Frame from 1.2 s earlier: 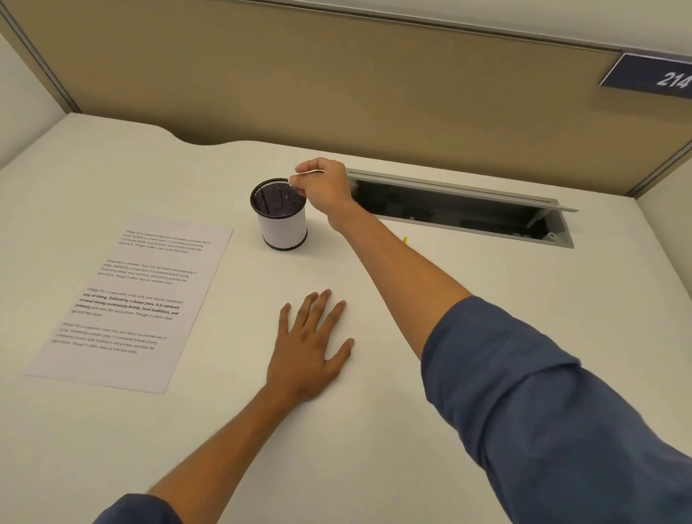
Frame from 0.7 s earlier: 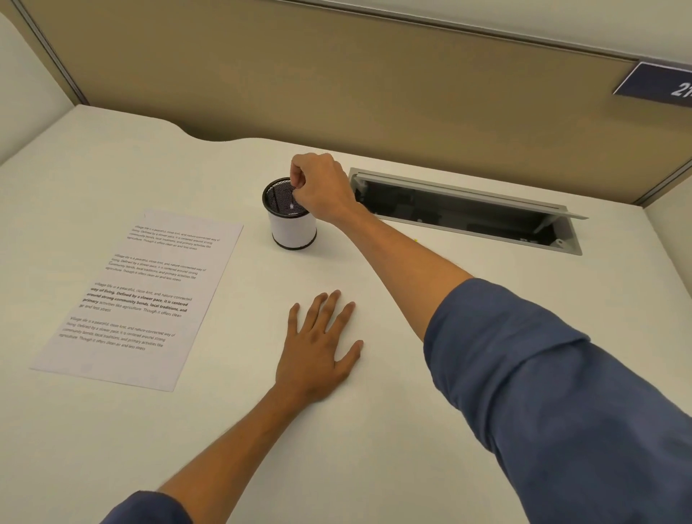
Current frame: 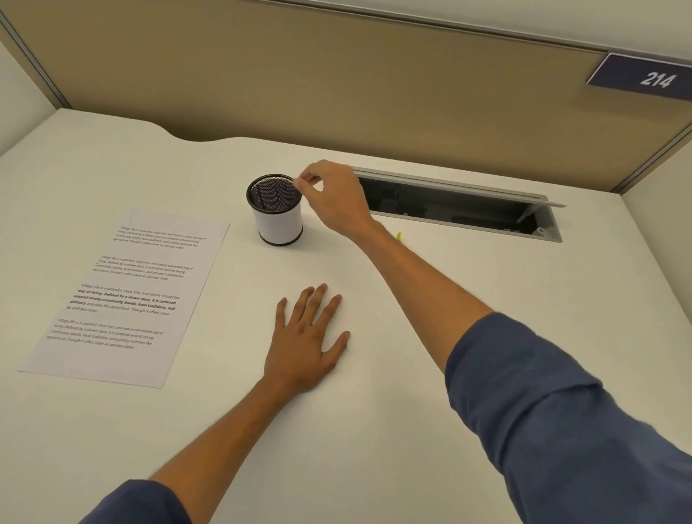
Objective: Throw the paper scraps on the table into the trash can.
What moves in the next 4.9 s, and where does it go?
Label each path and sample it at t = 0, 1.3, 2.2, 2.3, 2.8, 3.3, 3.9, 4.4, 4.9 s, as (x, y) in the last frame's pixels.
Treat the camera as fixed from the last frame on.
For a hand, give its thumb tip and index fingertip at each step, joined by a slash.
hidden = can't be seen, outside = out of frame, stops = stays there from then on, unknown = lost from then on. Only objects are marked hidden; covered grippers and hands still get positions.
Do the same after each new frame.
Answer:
right hand: (306, 184)/(308, 190) (509, 302)/(536, 280) (524, 282)/(522, 279) (524, 280)/(521, 280) (539, 291)/(530, 286) (471, 259)/(461, 260) (297, 181)/(287, 187) (288, 186)/(281, 183) (286, 190)/(283, 190)

